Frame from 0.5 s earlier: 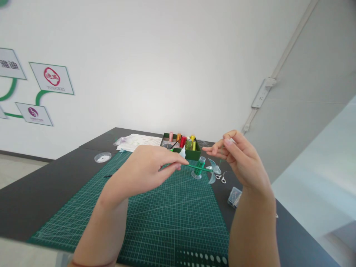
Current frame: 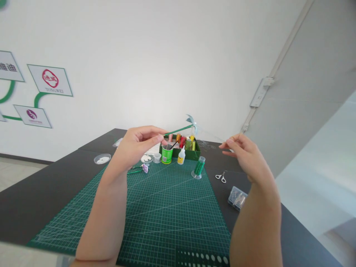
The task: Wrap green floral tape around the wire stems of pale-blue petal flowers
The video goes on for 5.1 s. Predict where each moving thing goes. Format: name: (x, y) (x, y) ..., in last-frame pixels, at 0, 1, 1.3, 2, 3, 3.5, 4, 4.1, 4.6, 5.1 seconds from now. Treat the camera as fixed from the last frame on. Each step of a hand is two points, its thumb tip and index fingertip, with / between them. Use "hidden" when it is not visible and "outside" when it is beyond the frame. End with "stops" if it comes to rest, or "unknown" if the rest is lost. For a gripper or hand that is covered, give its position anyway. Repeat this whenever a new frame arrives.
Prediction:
pale-blue flower with green wire stem: (181, 129) (190, 134) (187, 132) (186, 131) (193, 135) (193, 139) (200, 141) (193, 130) (190, 124) (145, 93)
left hand: (165, 137)/(169, 135) (175, 141)/(179, 138) (173, 139)/(177, 136) (172, 138)/(175, 137) (178, 142)/(183, 139) (176, 144)/(181, 143) (178, 147)/(182, 146) (173, 140)/(178, 138) (173, 137)/(178, 133) (140, 117)/(141, 111)
right hand: (223, 137)/(227, 145) (198, 145)/(204, 133) (204, 141)/(200, 144) (206, 150)/(201, 152) (203, 144)/(202, 146) (215, 142)/(213, 145) (210, 145)/(209, 150) (207, 151)/(205, 156) (216, 144)/(207, 137) (241, 139)/(241, 153)

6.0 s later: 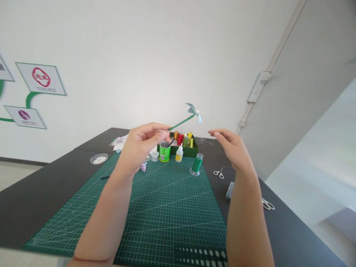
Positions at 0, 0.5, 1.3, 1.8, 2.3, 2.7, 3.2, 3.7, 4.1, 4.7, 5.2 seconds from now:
pale-blue flower with green wire stem: (184, 121) (198, 131) (195, 147) (207, 180) (215, 189) (198, 135) (185, 125) (196, 150) (206, 172) (212, 151) (186, 115)
left hand: (166, 133)/(171, 130) (180, 140)/(186, 137) (180, 151)/(182, 154) (184, 174)/(189, 181) (190, 179)/(192, 187) (174, 143)/(176, 146) (167, 134)/(169, 134) (181, 151)/(182, 156) (187, 166)/(188, 172) (183, 153)/(187, 154) (169, 130)/(173, 126)
right hand: (213, 134)/(208, 134) (186, 138)/(181, 138) (207, 182)/(197, 185) (215, 146)/(202, 138) (206, 144)/(193, 138) (197, 153)/(183, 153) (202, 186)/(184, 180) (222, 194)/(195, 182) (267, 163)/(213, 140) (215, 139)/(187, 142) (216, 143)/(189, 156)

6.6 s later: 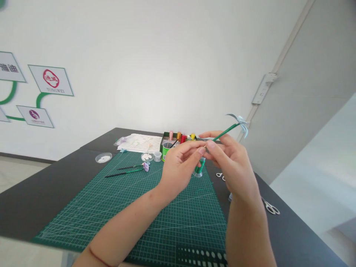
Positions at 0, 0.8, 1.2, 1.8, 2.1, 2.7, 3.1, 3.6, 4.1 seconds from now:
pale-blue flower with green wire stem: (225, 132) (203, 134) (200, 169) (209, 183) (204, 155) (186, 128) (198, 160) (217, 191) (184, 112)
left hand: (206, 148)/(211, 146) (187, 142)/(189, 147) (182, 165)/(183, 174) (183, 177)/(179, 186) (175, 158)/(174, 164) (168, 137)/(170, 137) (181, 158)/(179, 164) (191, 183)/(188, 189) (162, 130)/(164, 126)
right hand: (205, 139)/(200, 139) (199, 153)/(192, 155) (220, 154)/(212, 162) (200, 144)/(189, 138) (186, 158)/(178, 158) (209, 182)/(199, 187) (240, 176)/(226, 174) (203, 141)/(197, 137) (189, 159)/(181, 159)

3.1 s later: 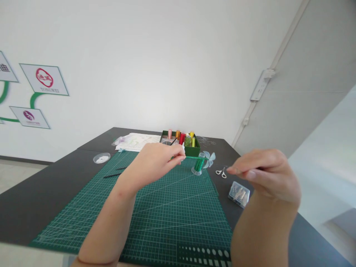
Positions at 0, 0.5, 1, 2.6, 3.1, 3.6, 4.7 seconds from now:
pale-blue flower with green wire stem: (197, 158) (217, 189) (183, 109) hidden (190, 121) (197, 125) (219, 188)
left hand: (180, 157)/(179, 163) (191, 182)/(188, 188) (160, 128)/(162, 124) unknown
right hand: (241, 174)/(227, 172) (202, 139)/(196, 135) (188, 157)/(181, 158) (221, 153)/(223, 159) (199, 136)/(191, 133) (198, 141)/(191, 142) (204, 146)/(193, 141)

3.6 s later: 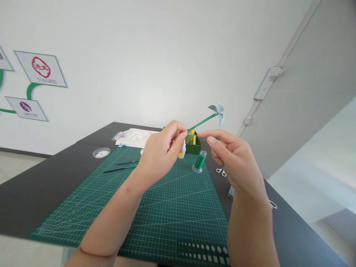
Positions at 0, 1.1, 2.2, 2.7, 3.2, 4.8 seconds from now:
pale-blue flower with green wire stem: (204, 121) (226, 187) (206, 161) (224, 183) (202, 126) hidden
left hand: (184, 134)/(186, 139) (194, 180)/(192, 189) (184, 159)/(181, 166) (195, 177)/(190, 185) (176, 135)/(179, 133) unknown
right hand: (204, 138)/(196, 139) (210, 144)/(198, 138) unknown

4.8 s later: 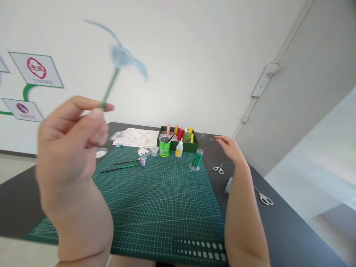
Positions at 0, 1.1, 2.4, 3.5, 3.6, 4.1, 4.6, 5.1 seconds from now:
pale-blue flower with green wire stem: hidden (201, 162) (167, 159) (100, 132) (94, 129) (175, 171) (179, 176) (175, 173)
right hand: (216, 141)/(214, 139) (220, 157)/(215, 157) (180, 189)/(177, 195) (228, 167)/(226, 169) (230, 167)/(228, 167) (190, 172)/(184, 169) (171, 191)/(165, 175) (175, 189)/(169, 186)

